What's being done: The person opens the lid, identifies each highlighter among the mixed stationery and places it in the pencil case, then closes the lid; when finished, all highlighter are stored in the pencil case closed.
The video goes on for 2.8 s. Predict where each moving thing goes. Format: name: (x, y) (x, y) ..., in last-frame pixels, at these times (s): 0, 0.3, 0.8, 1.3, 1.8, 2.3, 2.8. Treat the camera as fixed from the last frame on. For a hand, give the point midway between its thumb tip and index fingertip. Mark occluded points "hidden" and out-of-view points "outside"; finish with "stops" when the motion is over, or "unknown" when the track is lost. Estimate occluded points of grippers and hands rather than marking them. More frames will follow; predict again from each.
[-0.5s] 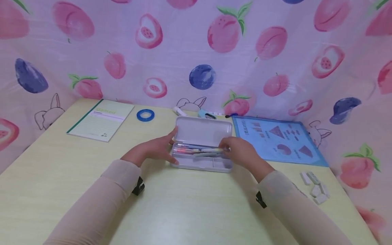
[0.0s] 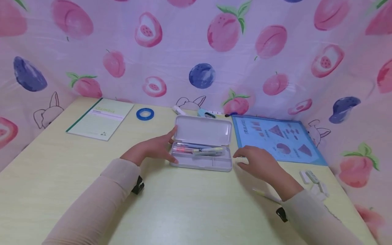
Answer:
pale yellow highlighter: (267, 195) (267, 195) (268, 201) (249, 189) (212, 149) (206, 147) (206, 148)
right hand: (232, 159) (250, 177) (266, 197) (249, 185) (216, 150) (209, 145) (205, 150)

